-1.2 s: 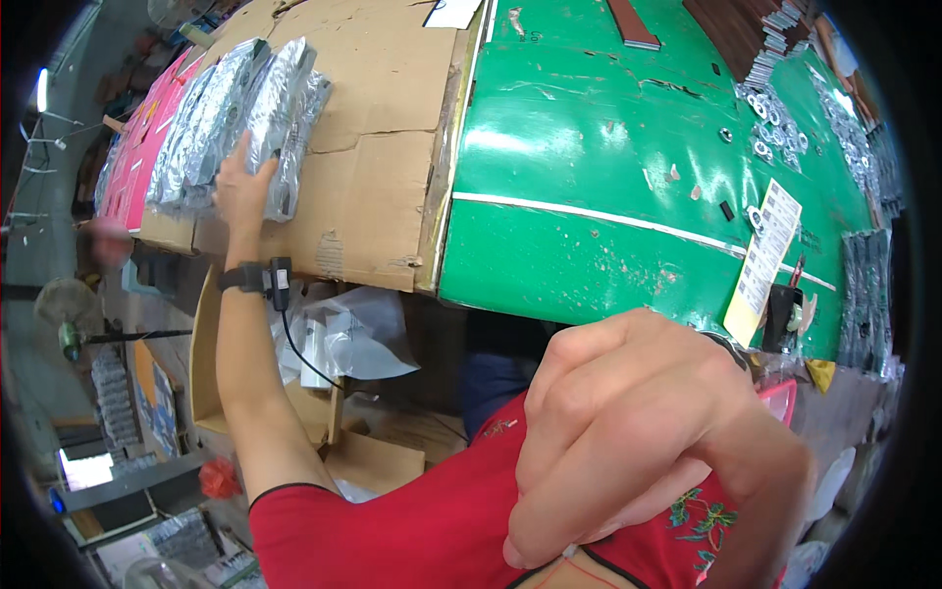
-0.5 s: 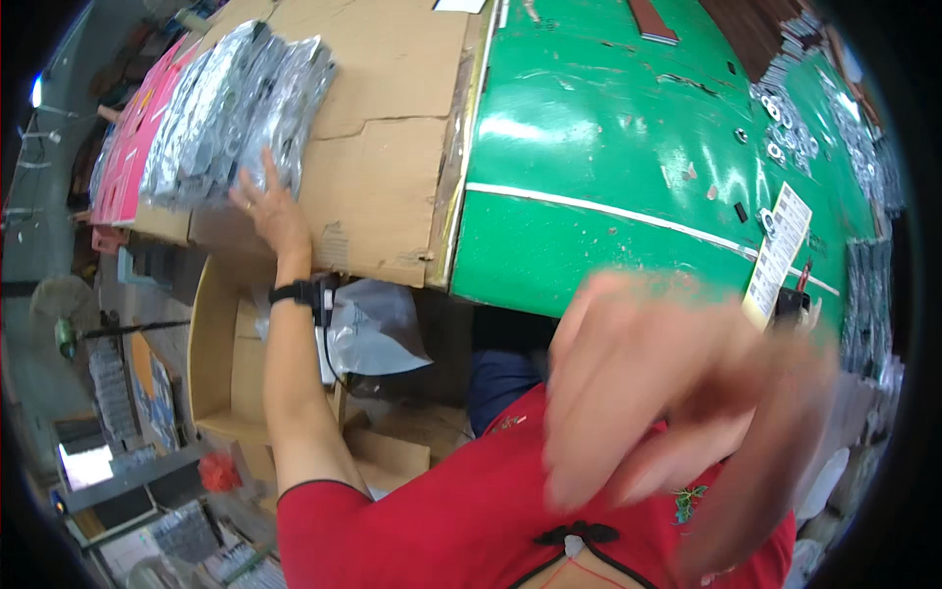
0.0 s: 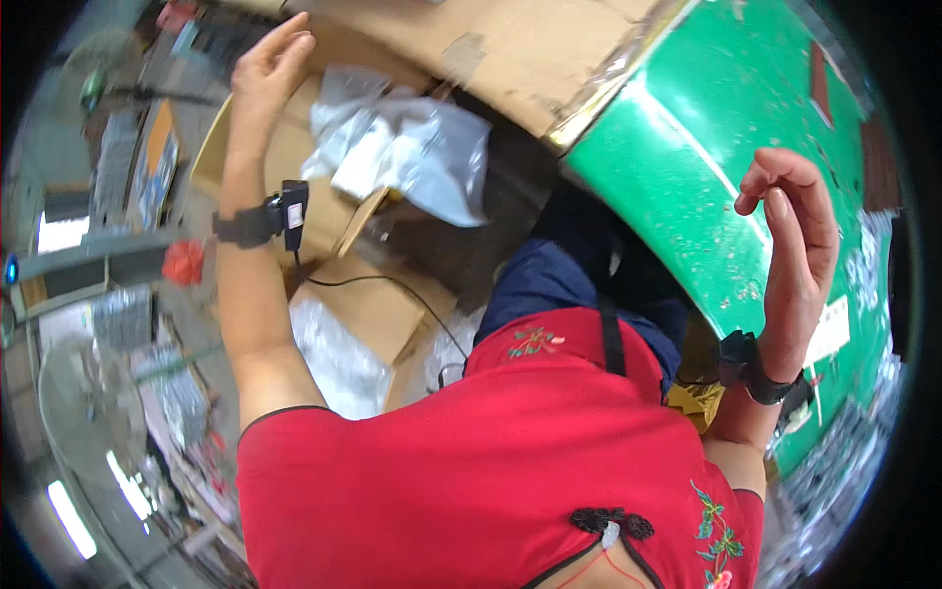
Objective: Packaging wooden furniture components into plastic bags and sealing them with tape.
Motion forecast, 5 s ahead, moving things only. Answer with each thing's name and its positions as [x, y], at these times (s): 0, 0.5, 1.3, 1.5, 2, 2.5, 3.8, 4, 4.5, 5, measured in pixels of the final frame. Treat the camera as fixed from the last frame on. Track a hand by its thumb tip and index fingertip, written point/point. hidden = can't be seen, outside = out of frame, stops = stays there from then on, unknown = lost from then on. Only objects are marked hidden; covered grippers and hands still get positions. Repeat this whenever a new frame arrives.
clear plastic bag: [434, 155] [434, 155] [393, 126] [458, 199] [610, 132] [659, 178] [690, 237] [685, 241] [700, 210] [708, 183]
long brown wooden piece: [820, 81] [820, 81] [820, 81] [820, 81] [820, 81] [820, 81] [827, 78] [823, 78] [817, 133] [734, 196]
left hand: [308, 41]/[303, 18] [272, 179]/[271, 163] [307, 86]/[322, 60] [391, 133]/[430, 85] [598, 179]/[601, 135] [639, 152]/[643, 161] [672, 229]/[693, 173] [669, 233]/[690, 177] [683, 209]/[703, 148] [625, 207]/[650, 194]
right hand: [771, 195]/[752, 157] [623, 223]/[609, 215] [567, 201]/[565, 160] [500, 189]/[497, 85] [661, 150]/[659, 121] [745, 193]/[767, 177] [798, 93]/[831, 100] [799, 96]/[827, 103] [797, 263]/[815, 221] [713, 275]/[739, 242]

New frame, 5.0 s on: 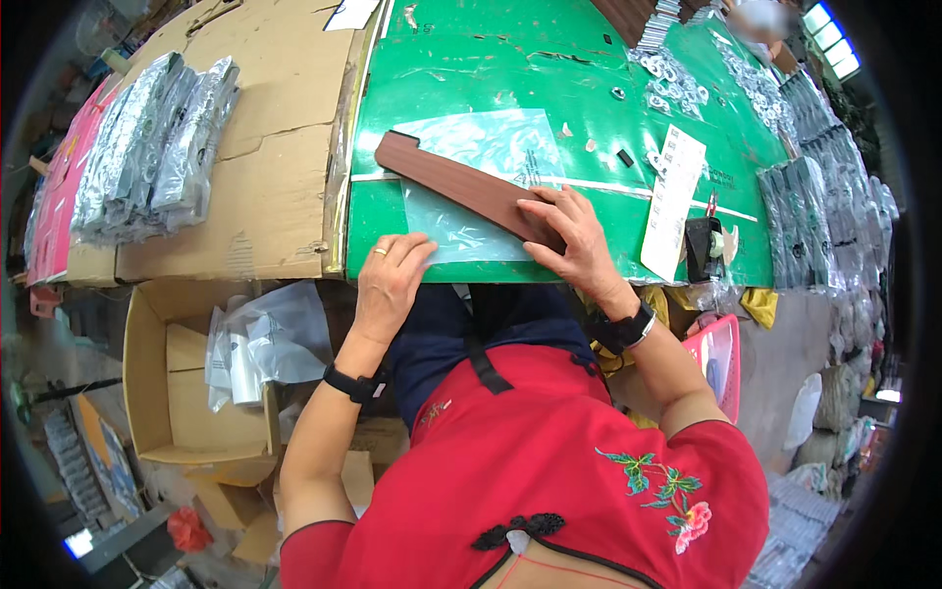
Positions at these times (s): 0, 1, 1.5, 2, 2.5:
clear plastic bag: [483, 180] [496, 177] [479, 183] [474, 198] [478, 199]
long brown wooden piece: [471, 188] [481, 207] [475, 215] [471, 226] [472, 223]
left hand: [424, 268]/[430, 243] [472, 186]/[470, 170] [462, 219]/[458, 204] [462, 242]/[459, 223] [461, 243]/[458, 224]
right hand: [531, 246]/[525, 204] [501, 253]/[499, 204] [725, 41]/[729, 23] outside outside

